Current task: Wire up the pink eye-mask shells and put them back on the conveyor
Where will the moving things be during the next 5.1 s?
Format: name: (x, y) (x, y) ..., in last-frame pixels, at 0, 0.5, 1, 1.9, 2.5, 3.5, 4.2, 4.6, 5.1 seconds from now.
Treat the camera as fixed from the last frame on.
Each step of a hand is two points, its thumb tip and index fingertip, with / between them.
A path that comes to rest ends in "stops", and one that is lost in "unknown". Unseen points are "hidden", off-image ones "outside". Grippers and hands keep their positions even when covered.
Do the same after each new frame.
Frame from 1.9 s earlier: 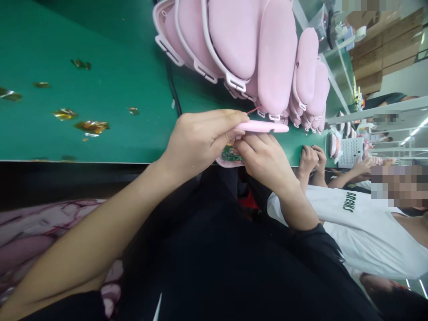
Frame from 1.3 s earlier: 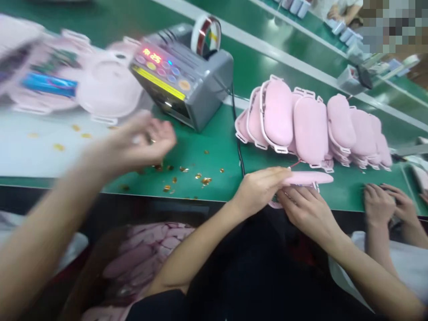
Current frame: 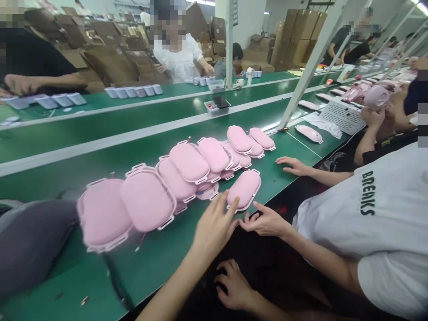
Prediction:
pink eye-mask shell: (244, 190) (264, 169) stops
pink eye-mask shell: (239, 139) (240, 135) (224, 143) (156, 256) (134, 262) (141, 263) (153, 247) (155, 247) (149, 250)
left hand: (233, 216)/(237, 198) (251, 149)/(246, 141) (210, 163)/(220, 146) (149, 266)/(157, 243) (136, 264)/(152, 242) (137, 261)/(154, 244) (133, 246)/(155, 236) stops
right hand: (218, 295)/(212, 284) (240, 198)/(234, 203) (227, 265)/(219, 272) (209, 235)/(205, 235) (178, 250)/(181, 250) (182, 238)/(183, 242) (188, 230)/(191, 231) (191, 232)/(195, 233) (186, 235)/(186, 236)

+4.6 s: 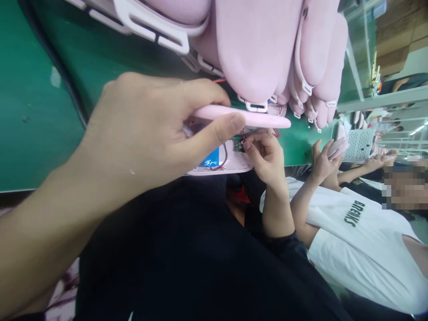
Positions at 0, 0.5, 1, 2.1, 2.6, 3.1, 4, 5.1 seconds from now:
pink eye-mask shell: (231, 134) (227, 133) (228, 135) (207, 133) (205, 133) (213, 135) (214, 136) (221, 141)
right hand: (244, 143)/(241, 146) (241, 144)/(235, 142) (241, 144)/(239, 144) (238, 140)/(240, 139) (273, 138)/(269, 138) (266, 144)/(258, 142) (251, 145)/(243, 147) (243, 155)/(238, 154)

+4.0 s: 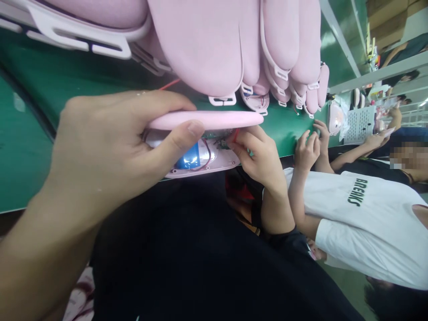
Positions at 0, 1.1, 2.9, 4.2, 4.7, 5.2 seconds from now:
pink eye-mask shell: (201, 138) (210, 142) (337, 136) stops
pink eye-mask shell: hidden hidden (235, 187) hidden (207, 134) (209, 133)
left hand: (200, 117)/(195, 117) (200, 151)/(196, 126) (245, 211)/(254, 202) unknown
right hand: (232, 142)/(225, 145) (227, 152)/(223, 152) (266, 186)/(242, 156) (262, 178)/(242, 167) (234, 138)/(228, 136) (244, 132)/(234, 134)

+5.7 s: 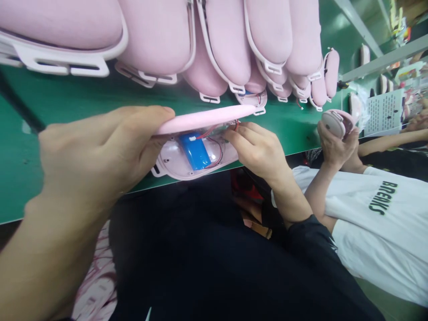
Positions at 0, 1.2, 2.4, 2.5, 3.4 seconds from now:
pink eye-mask shell: (199, 136) (209, 140) (210, 145) stops
left hand: (167, 130)/(168, 112) (157, 135)/(180, 122) (149, 146)/(179, 119) (148, 146)/(178, 119) (157, 141)/(175, 118)
right hand: (233, 136)/(222, 136) (202, 152)/(208, 156) (241, 135)/(227, 138) (242, 134)/(227, 138) (238, 129)/(225, 133)

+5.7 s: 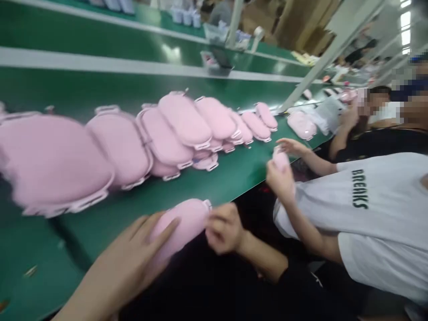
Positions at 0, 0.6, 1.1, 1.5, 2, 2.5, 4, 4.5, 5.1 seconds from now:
pink eye-mask shell: (123, 135) (156, 234) (140, 226) (134, 220) (133, 219) (127, 226) (129, 232) (127, 234) (119, 237)
right hand: (201, 240)/(197, 235) (194, 205)/(186, 193) (160, 219)/(159, 205) (145, 224)/(134, 226) (134, 243)/(129, 246) (144, 238)/(133, 247) (143, 242)/(131, 251) (141, 242)/(132, 250) (125, 250)/(126, 249)

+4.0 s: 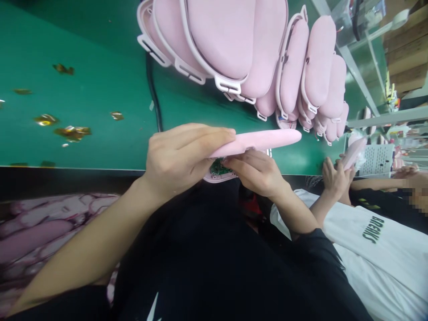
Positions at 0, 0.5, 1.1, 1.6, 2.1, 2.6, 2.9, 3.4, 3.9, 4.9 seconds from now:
pink eye-mask shell: (244, 150) (242, 150) (242, 148) (242, 147) (245, 145) (242, 134) (239, 125) (240, 130) (243, 130) (259, 159)
left hand: (214, 142)/(239, 138) (215, 142)/(236, 138) (213, 140)/(234, 138) (213, 142)/(233, 138) (216, 140)/(232, 136) (226, 123)/(228, 116) (231, 112)/(229, 103) (234, 118)/(236, 112) (232, 118)/(236, 112) (245, 163)/(272, 160)
right hand: (232, 164)/(222, 165) (234, 163)/(220, 164) (225, 161)/(219, 160) (225, 161)/(220, 161) (212, 172)/(213, 161) (227, 162)/(219, 152) (226, 160)/(216, 155) (233, 164)/(229, 164) (229, 161)/(231, 167) (212, 200)/(210, 197)

